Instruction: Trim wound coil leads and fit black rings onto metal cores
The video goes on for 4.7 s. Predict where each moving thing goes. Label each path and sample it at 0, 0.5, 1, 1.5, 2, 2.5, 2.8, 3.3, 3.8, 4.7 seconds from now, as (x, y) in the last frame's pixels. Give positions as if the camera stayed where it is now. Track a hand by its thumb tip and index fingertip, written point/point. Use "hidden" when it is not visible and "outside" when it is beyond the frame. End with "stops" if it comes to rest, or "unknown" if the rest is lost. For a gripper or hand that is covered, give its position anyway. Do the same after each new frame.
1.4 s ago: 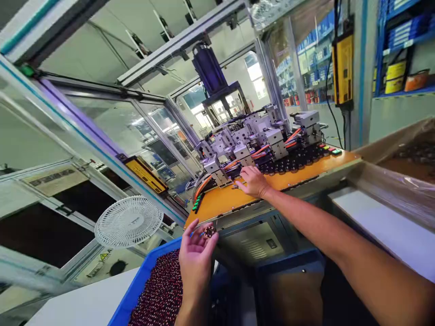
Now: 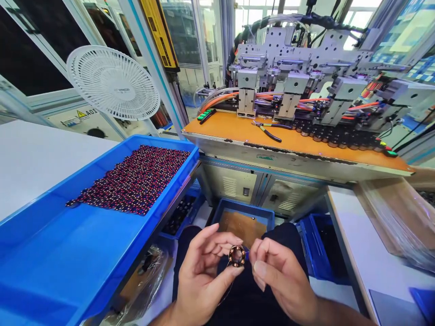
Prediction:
small copper-wound stator coil: (237, 256) (239, 260) (242, 270) (242, 269) (251, 281) (249, 280) (246, 283) (242, 284) (242, 287) (249, 275)
left hand: (237, 263)/(217, 224) (236, 269)/(235, 250) (245, 284)/(247, 262) (244, 281)/(247, 261) (255, 301)/(259, 273) (250, 294)/(255, 270) (244, 299)/(250, 268) (243, 307)/(248, 267) (241, 318)/(250, 277) (251, 308)/(251, 251)
right hand: (258, 262)/(262, 270) (252, 267)/(258, 271) (255, 248)/(263, 263) (265, 273)/(278, 283) (245, 254)/(252, 263) (257, 273)/(263, 281) (254, 269)/(257, 284) (253, 276)/(260, 292) (271, 280)/(263, 272) (268, 278)/(261, 282)

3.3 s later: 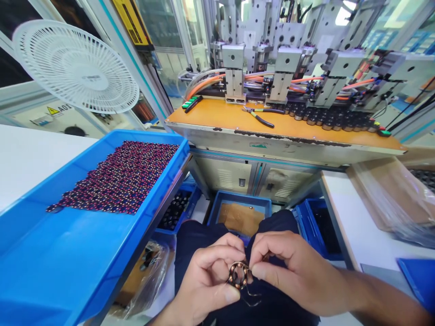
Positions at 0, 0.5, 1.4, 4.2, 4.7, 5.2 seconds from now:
small copper-wound stator coil: (239, 275) (239, 280) (246, 267) (247, 264) (244, 259) (244, 250)
left hand: (239, 300)/(242, 259) (236, 313)/(245, 270) (247, 301)/(246, 243) (237, 266)/(248, 255) (213, 278)/(222, 248) (245, 269)/(236, 263)
right hand: (248, 268)/(256, 283) (267, 271)/(258, 264) (264, 269)/(257, 273) (258, 261)/(259, 267) (262, 250)/(258, 260) (265, 247)/(262, 257)

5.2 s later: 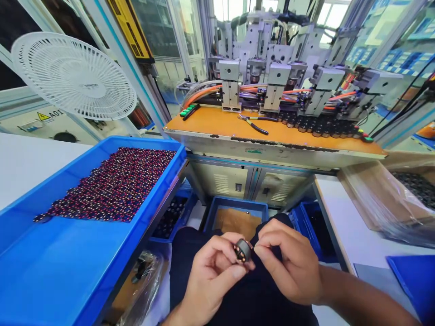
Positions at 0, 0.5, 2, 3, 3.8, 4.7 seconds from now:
small copper-wound stator coil: (243, 251) (241, 244) (251, 247) (248, 242) (217, 235) (199, 242)
green and black cutting pliers: (253, 123) (253, 123) (253, 123) (253, 123) (249, 118) (261, 159)
left hand: (243, 269)/(235, 264) (242, 259)/(236, 242) (256, 257)/(261, 240) (243, 251)/(251, 242) (216, 247)/(221, 241) (201, 249)/(204, 244)
right hand: (262, 247)/(259, 257) (248, 252)/(258, 263) (261, 257)/(257, 256) (261, 254)/(266, 239) (242, 132)/(245, 121) (267, 172)/(255, 155)

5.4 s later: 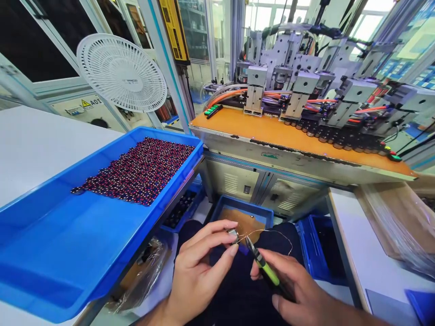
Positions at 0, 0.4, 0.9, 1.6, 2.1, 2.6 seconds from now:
small copper-wound stator coil: (233, 236) (235, 236) (237, 240) (240, 243) (241, 243) (238, 240)
green and black cutting pliers: (264, 264) (265, 263) (267, 255) (274, 267) (267, 262) (268, 257)
left hand: (232, 246)/(240, 241) (234, 245)/(241, 241) (234, 247)/(241, 243) (231, 256)/(230, 243) (229, 255)/(228, 239) (228, 252)/(226, 233)
right hand: (277, 302)/(256, 251) (271, 296)/(252, 252) (266, 284)/(250, 250) (284, 307)/(258, 255) (276, 309)/(255, 259) (274, 298)/(258, 284)

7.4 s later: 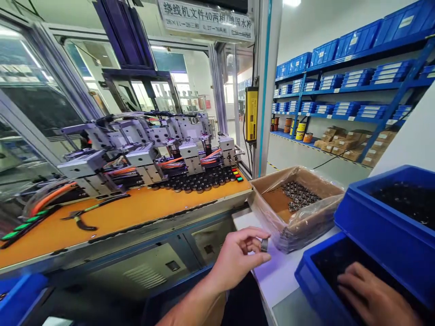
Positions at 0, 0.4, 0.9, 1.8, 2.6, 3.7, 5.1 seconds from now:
silver cylindrical metal core: (264, 244) (265, 315) outside outside outside outside (235, 323)
black plastic ring: hidden (284, 319) outside outside outside outside hidden
left hand: (274, 259)/(270, 242) outside/(275, 302) outside outside outside outside outside/(243, 309)
right hand: (341, 285)/(334, 287) outside outside outside outside outside unknown

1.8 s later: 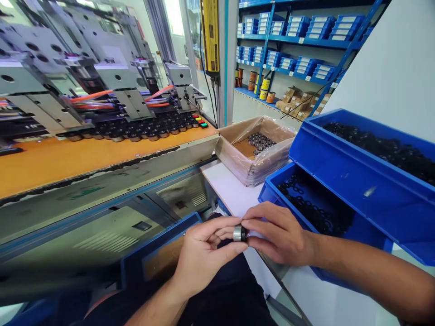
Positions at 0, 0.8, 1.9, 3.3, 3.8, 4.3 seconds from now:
silver cylindrical metal core: (237, 234) (236, 234) (245, 235) (213, 227) stops
left hand: (246, 246)/(243, 221) (245, 248)/(241, 223) (245, 239)/(249, 232) (221, 236)/(220, 218) (225, 233)/(223, 218) (225, 237)/(221, 220)

